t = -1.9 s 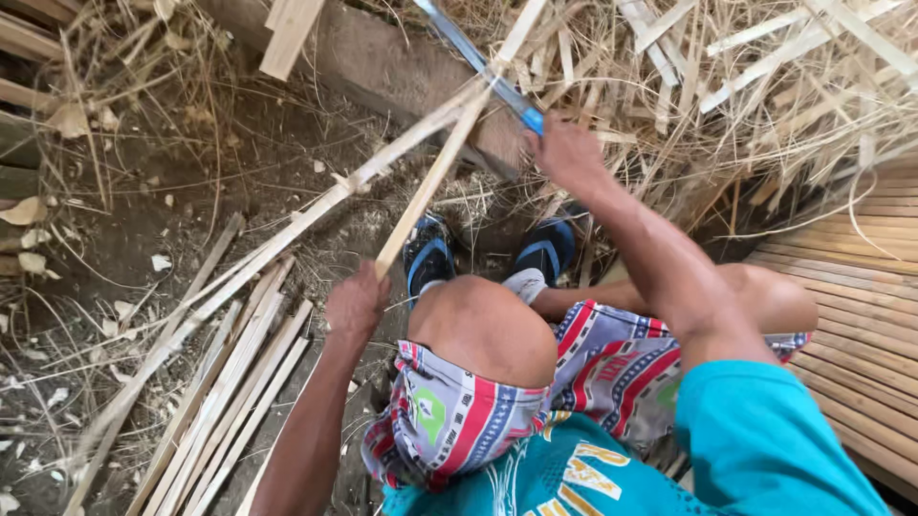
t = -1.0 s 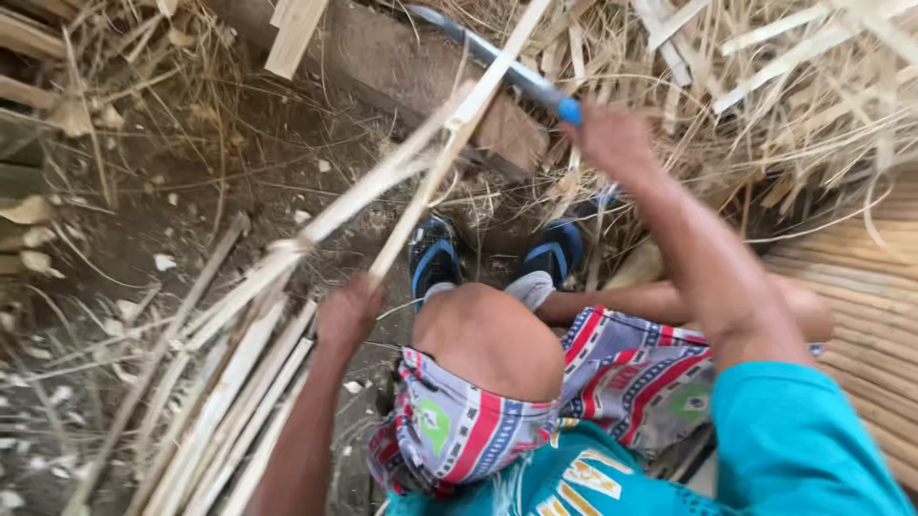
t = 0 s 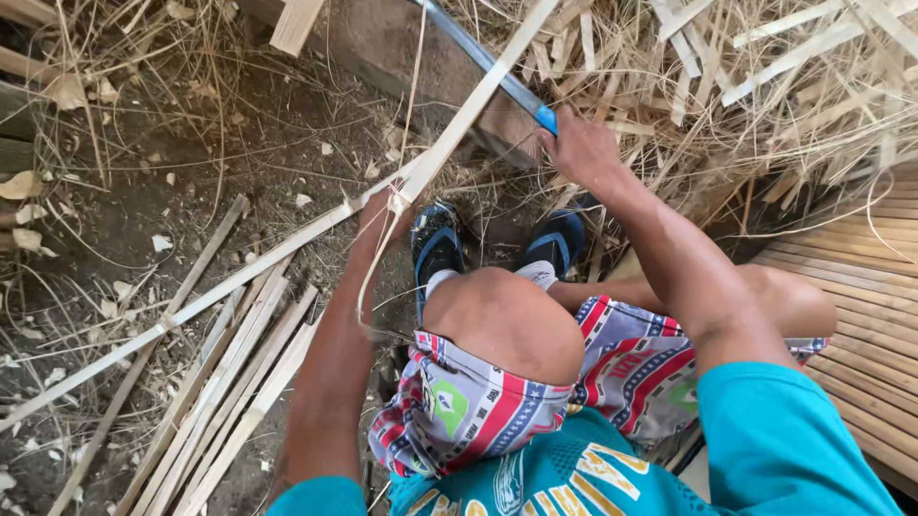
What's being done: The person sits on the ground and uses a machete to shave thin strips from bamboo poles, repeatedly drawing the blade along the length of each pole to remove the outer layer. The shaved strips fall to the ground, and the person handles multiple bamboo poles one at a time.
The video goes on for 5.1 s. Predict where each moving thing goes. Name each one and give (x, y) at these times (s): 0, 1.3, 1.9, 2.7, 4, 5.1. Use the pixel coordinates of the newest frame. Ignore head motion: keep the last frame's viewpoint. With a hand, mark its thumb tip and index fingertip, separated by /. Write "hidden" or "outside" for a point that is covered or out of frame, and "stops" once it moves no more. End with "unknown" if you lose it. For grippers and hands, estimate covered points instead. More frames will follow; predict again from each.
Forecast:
machete with blue handle: (495, 72) (514, 51) (504, 66) (563, 55) (549, 63) (422, 160)
long bamboo slat: (412, 189) (370, 230) (363, 264) (371, 267) (398, 243) (416, 220)
long curled bamboo shavings: hidden hidden hidden hidden (451, 127) (432, 158)
left hand: (416, 196)/(410, 187) (373, 266)/(370, 257) (361, 294)/(360, 286) (352, 300)/(354, 297) (391, 244)/(391, 254) (410, 239)/(406, 249)
right hand: (538, 133)/(565, 131) (518, 116)/(541, 103) (551, 128)/(562, 111) (584, 113)/(610, 119) (580, 113)/(609, 105) (513, 169)/(536, 163)

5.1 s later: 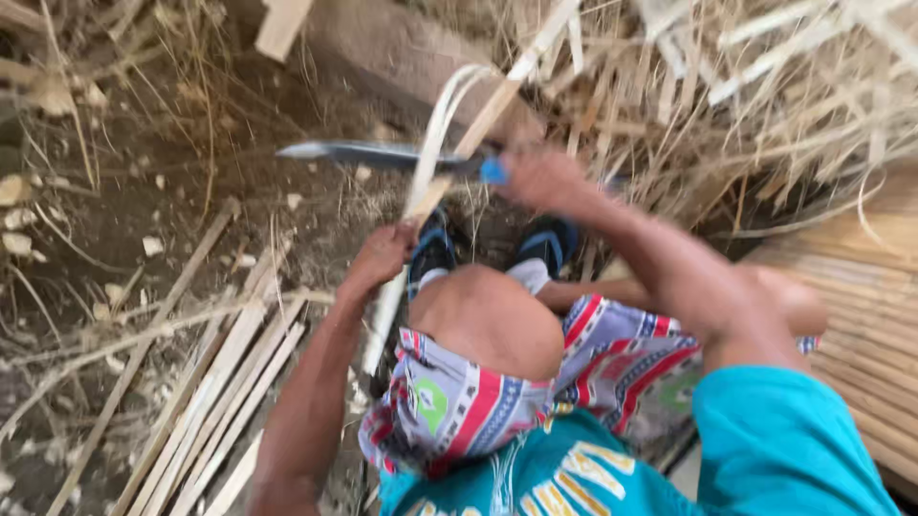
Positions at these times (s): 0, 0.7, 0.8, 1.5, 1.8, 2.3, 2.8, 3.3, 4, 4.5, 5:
machete with blue handle: (416, 159) (538, 40) (525, 38) (478, 59) (470, 73) (508, 61) (439, 143) (480, 79) (530, 44) (476, 97) (570, 62)
long bamboo slat: (412, 219) (409, 220) (428, 185) (401, 201) (383, 223) (399, 245) (412, 216) (387, 247) (411, 202) (398, 235) (298, 331)
long curled bamboo shavings: (427, 158) (411, 125) (440, 78) (270, 154) (269, 191) (178, 183) (167, 193) (131, 236) (71, 269) (127, 258) (245, 183)
left hand: (406, 239)/(402, 248) (401, 220)/(395, 223) (424, 182)/(428, 200) (399, 206)/(400, 218) (391, 229)/(395, 231) (384, 261)/(383, 277) (410, 229)/(410, 227) (391, 256)/(391, 248) (421, 200)/(420, 209) (393, 240)/(397, 254) (357, 237)/(354, 237)
right hand: (507, 167)/(531, 162) (567, 104)/(594, 96) (553, 100)/(580, 101) (531, 124)/(556, 119) (551, 118)/(547, 121) (555, 124)/(585, 119) (516, 175)/(535, 162) (530, 146)/(551, 132) (552, 109)/(575, 113) (533, 155)/(558, 145) (568, 115)/(576, 120)

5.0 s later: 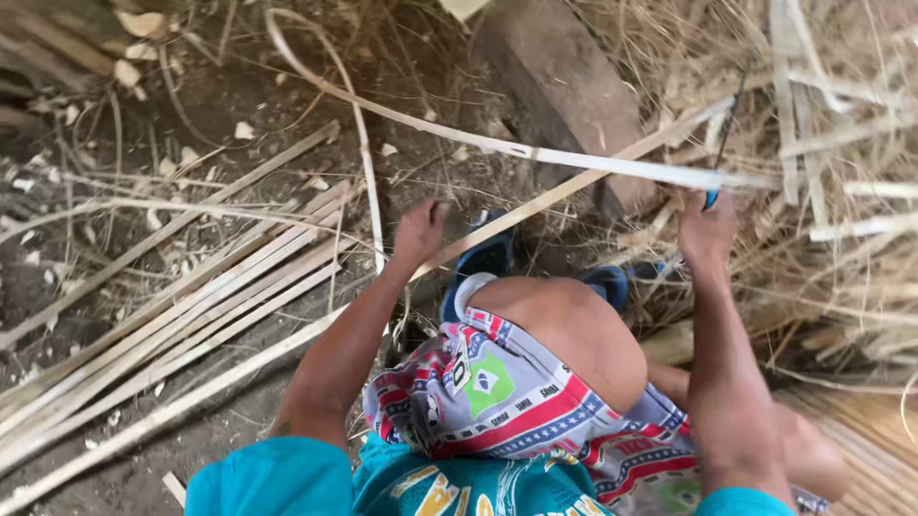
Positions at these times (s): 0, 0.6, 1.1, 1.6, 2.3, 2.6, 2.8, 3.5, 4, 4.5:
machete with blue handle: (723, 143) (577, 57) (415, 123) (383, 143) (372, 129) (382, 132) (448, 108) (853, 179) (856, 176) (659, 155)
long curled bamboo shavings: (366, 105) (366, 105) (350, 122) (312, 159) (324, 174) (343, 185) (340, 157) (686, 54) (635, 120) (587, 112)
left hand: (446, 206)/(441, 204) (383, 139)/(373, 166) (329, 199)/(286, 222) (311, 200)/(304, 217) (380, 210)/(340, 204) (379, 209)/(354, 205) (366, 177)/(339, 164) (684, 95)/(696, 40) (591, 161)/(575, 146) (556, 138)/(555, 124)
right hand: (696, 189)/(699, 197) (555, 137)/(558, 145) (477, 181)/(484, 156) (443, 179)/(450, 160) (420, 175)/(435, 162) (437, 184)/(450, 167) (487, 179)/(505, 171) (709, 217)/(707, 208) (750, 241)/(761, 224) (644, 236)/(653, 237)

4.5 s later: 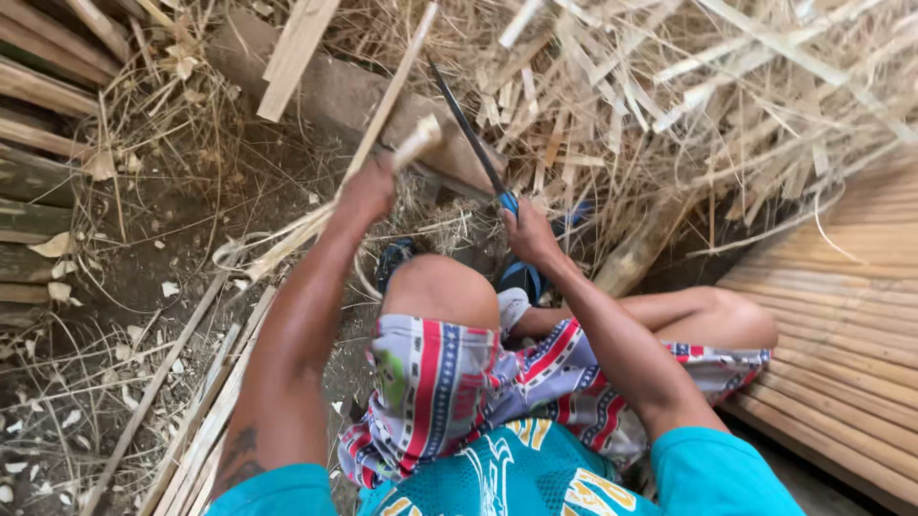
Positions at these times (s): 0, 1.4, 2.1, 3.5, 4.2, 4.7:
machete with blue handle: (475, 143) (431, 129) (488, 84) (434, 124) (427, 130) (470, 118)
long bamboo slat: (327, 212) (323, 244) (360, 217) (368, 206) (353, 237) (332, 238)
long curled bamboo shavings: (416, 140) (747, 100) stops
left hand: (388, 172)/(383, 163) (325, 252)/(313, 232) (386, 81)/(377, 63) (395, 179)/(378, 152) (383, 212)/(369, 204) (350, 249)/(325, 233)
right hand: (504, 210)/(515, 207) (455, 196)/(466, 201) (492, 176)/(502, 182) (474, 207)/(483, 205) (468, 202)/(479, 198) (506, 191)/(519, 171)

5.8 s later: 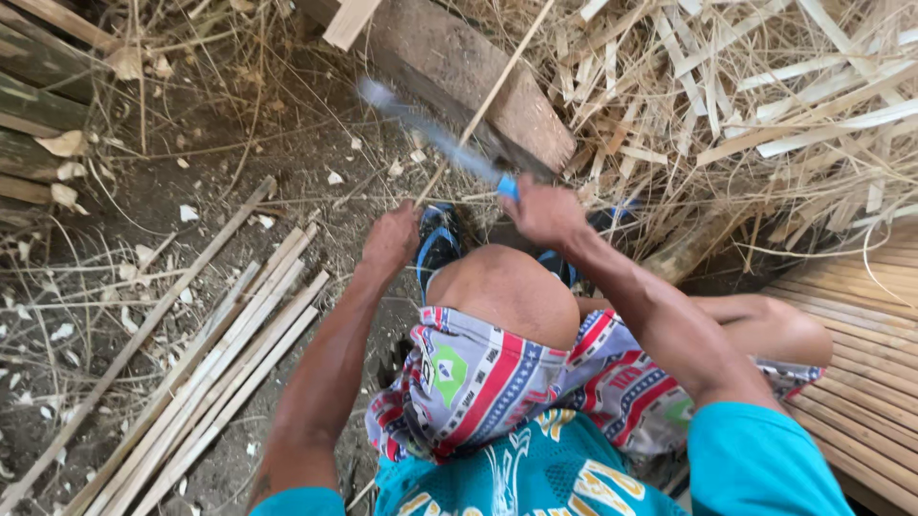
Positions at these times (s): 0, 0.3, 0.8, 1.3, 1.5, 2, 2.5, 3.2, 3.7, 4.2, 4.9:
machete with blue handle: (452, 148) (504, 97) (597, 43) (435, 161) (436, 159) (442, 170) (472, 113) (469, 146) (437, 190) (569, 64) (557, 79)
long bamboo slat: (419, 204) (420, 206) (394, 221) (415, 194) (416, 196) (410, 214) (394, 198) (410, 201) (423, 190) (411, 202) (408, 210)
left hand: (415, 213)/(407, 217) (417, 218)/(410, 192) (390, 236)/(383, 236) (414, 201)/(411, 207) (413, 205)/(410, 213) (412, 217)/(403, 222) (399, 205)/(387, 206) (414, 212)/(402, 210) (416, 199)/(416, 213) (410, 205)/(400, 204) (422, 212)/(416, 198)
right hand: (503, 205)/(527, 198) (550, 158)/(576, 158) (593, 114)/(617, 122) (504, 197)/(530, 186) (511, 196)/(532, 189) (509, 206)/(530, 190) (530, 176)/(551, 163) (532, 195)/(555, 186) (503, 225)/(528, 211) (600, 126)/(616, 139) (596, 144)/(618, 152)

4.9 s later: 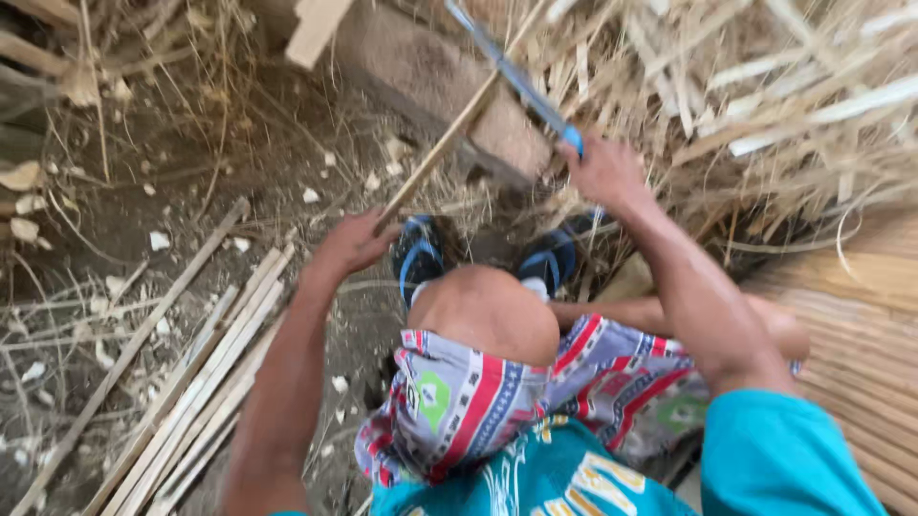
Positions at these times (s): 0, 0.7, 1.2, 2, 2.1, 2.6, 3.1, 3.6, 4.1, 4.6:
machete with blue handle: (519, 83) (451, 136) (462, 128) (484, 97) (417, 176) (558, 75) (582, 54) (432, 186) (524, 91) (536, 79)
long bamboo slat: (380, 226) (380, 221) (374, 231) (372, 249) (375, 245) (362, 257) (358, 263) (374, 249) (380, 239) (379, 232)
left hand: (395, 228)/(388, 213) (387, 225)/(387, 227) (379, 233)/(365, 241) (382, 252)/(380, 262) (385, 249)/(383, 261) (367, 265)/(360, 265) (366, 265)/(360, 256) (367, 261)/(368, 247) (428, 178)/(418, 146) (388, 241)/(376, 227)
right hand: (564, 146)/(588, 151) (514, 188)/(535, 181) (520, 185)/(547, 176) (531, 156)/(557, 156) (488, 220)/(511, 204) (570, 124)/(598, 127) (589, 106)/(611, 116) (512, 219)/(535, 205) (550, 142)/(572, 151) (565, 132)/(587, 139)

